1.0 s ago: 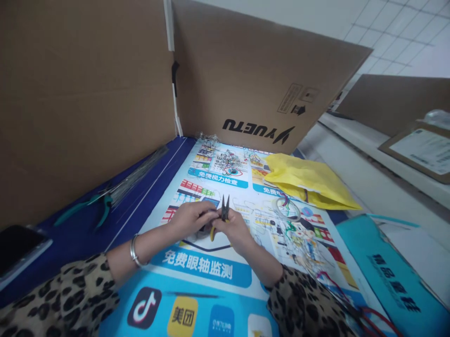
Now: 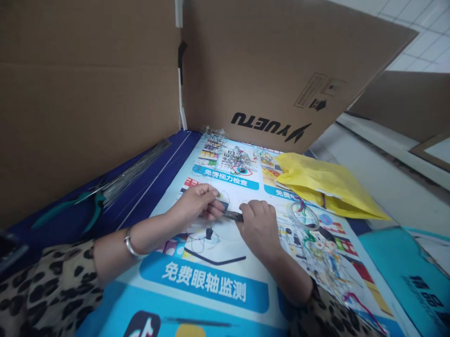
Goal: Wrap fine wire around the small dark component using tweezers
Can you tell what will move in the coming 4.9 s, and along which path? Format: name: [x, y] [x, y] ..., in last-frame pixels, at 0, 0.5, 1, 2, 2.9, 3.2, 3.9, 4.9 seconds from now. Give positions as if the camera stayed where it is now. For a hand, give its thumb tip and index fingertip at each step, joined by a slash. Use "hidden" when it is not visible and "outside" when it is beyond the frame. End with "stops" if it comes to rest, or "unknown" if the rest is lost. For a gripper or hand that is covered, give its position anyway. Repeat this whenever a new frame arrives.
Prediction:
yellow-handled needle-nose pliers: [237, 217] [235, 217] [234, 219] [233, 220] [233, 219] [234, 222] [237, 222] [229, 226]
thin dark component with fine wire: [217, 202] [218, 206] [218, 208] [218, 209] [216, 209] [219, 210] [217, 210] [213, 217]
left hand: [222, 191]/[217, 197] [222, 195]/[218, 202] [223, 197]/[218, 205] [221, 199]/[217, 208] [223, 196]/[220, 202] [221, 202]/[222, 207] [220, 203]/[222, 209] [224, 205]/[218, 212]
right hand: [239, 215]/[241, 212] [240, 213]/[242, 213] [235, 214]/[241, 216] [234, 213]/[242, 216] [240, 219]/[240, 221] [236, 224]/[239, 226] [239, 225]/[242, 227] [234, 218]/[236, 213]

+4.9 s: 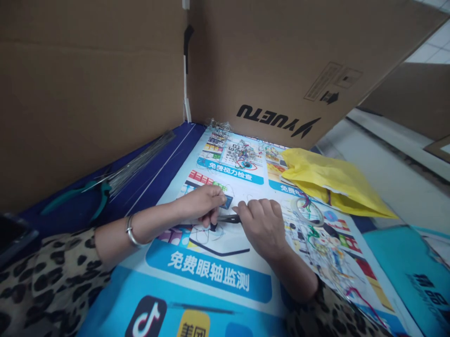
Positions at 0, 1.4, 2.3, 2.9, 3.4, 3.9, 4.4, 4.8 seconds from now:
yellow-handled needle-nose pliers: [234, 219] [233, 219] [242, 213] [239, 215] [241, 210] [245, 205] stops
thin dark component with fine wire: [219, 210] [222, 210] [225, 204] [226, 206] [227, 201] stops
left hand: [229, 198]/[224, 205] [226, 199]/[225, 204] [226, 194]/[224, 200] [230, 197]/[226, 203] [228, 196]/[226, 200] [229, 193]/[223, 195] [227, 193]/[221, 195] [232, 199]/[229, 205]
right hand: [239, 211]/[241, 206] [239, 215]/[240, 219] [246, 213]/[247, 212] [245, 213]/[247, 214] [250, 208]/[250, 209] [254, 203]/[254, 205] [254, 202]/[254, 204] [248, 203]/[252, 206]

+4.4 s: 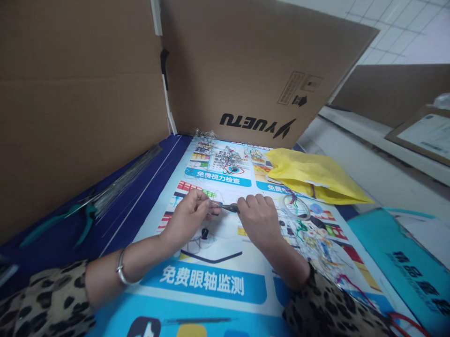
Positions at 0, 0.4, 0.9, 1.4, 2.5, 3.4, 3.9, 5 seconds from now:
yellow-handled needle-nose pliers: [233, 208] [233, 209] [233, 210] [233, 210] [231, 216] [229, 215] [227, 219] [225, 223]
thin dark component with fine wire: [214, 203] [215, 206] [213, 207] [212, 208] [211, 209] [210, 207] [212, 212] [212, 216]
left hand: [213, 200]/[208, 203] [218, 205]/[217, 212] [212, 212]/[212, 215] [211, 214]/[212, 216] [217, 211]/[213, 215] [212, 199]/[212, 210] [215, 204]/[213, 216] [217, 207]/[211, 220]
right hand: [241, 205]/[242, 207] [236, 207]/[241, 209] [239, 206]/[241, 209] [238, 206]/[241, 210] [228, 215]/[231, 222] [234, 212]/[236, 213] [230, 214]/[235, 216] [228, 216]/[234, 214]

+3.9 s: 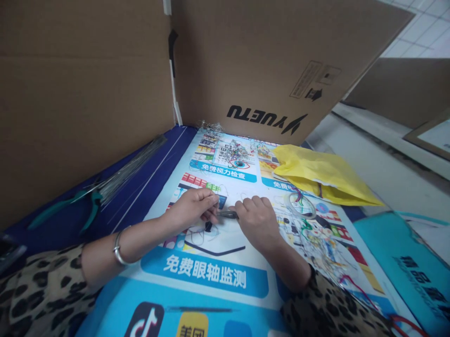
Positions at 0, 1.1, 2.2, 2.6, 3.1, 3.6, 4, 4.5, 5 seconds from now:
yellow-handled needle-nose pliers: [231, 213] [229, 217] [230, 221] [232, 224] [232, 215] [234, 210] stops
thin dark component with fine wire: [217, 205] [216, 209] [216, 213] [218, 218] [217, 209] [220, 203] [218, 204] [215, 200] [206, 188]
left hand: [221, 197]/[217, 209] [222, 201]/[216, 213] [220, 206]/[216, 217] [222, 213]/[221, 222] [217, 208]/[218, 210] [218, 204]/[225, 199] [219, 203]/[226, 198] [218, 199]/[217, 204] [208, 185]/[205, 194]
right hand: [234, 208]/[239, 211] [233, 210]/[238, 209] [236, 221]/[235, 225] [226, 226]/[235, 229] [234, 216]/[237, 217] [233, 212]/[236, 214] stops

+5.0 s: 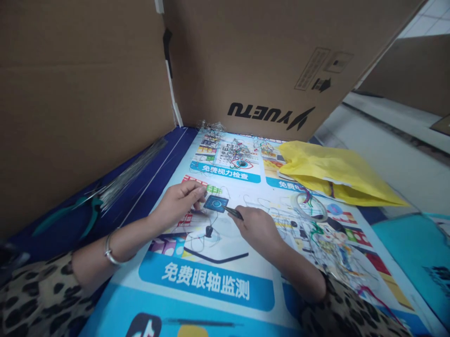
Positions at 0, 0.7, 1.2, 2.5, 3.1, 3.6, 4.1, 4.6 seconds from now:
thin dark component with fine wire: [205, 192] [192, 194] [194, 197] [202, 208] [203, 208] [204, 208] [205, 209] [207, 211]
left hand: [206, 189]/[204, 198] [194, 197]/[196, 199] [197, 203]/[196, 206] [204, 208]/[198, 210] [205, 209]/[198, 209] [208, 206]/[203, 214] [209, 206]/[204, 213] [209, 208]/[208, 214]
right hand: [233, 215]/[237, 218] [237, 217]/[236, 216] [237, 218]/[235, 215] [240, 214]/[240, 216] [244, 214]/[243, 217] [232, 211]/[236, 215] [232, 210]/[237, 214] [237, 212]/[236, 213]

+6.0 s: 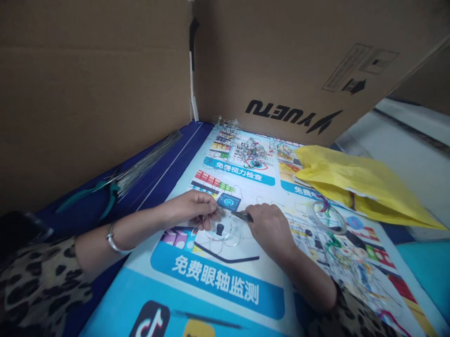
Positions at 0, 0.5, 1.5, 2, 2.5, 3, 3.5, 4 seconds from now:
yellow-handled needle-nose pliers: [244, 215] [242, 218] [240, 219] [243, 216] [243, 220] [252, 216] stops
right hand: [249, 215]/[247, 216] [245, 212]/[248, 217] [253, 219]/[250, 220] [255, 217]/[251, 218] [254, 219]/[251, 220] [259, 212]/[259, 212] stops

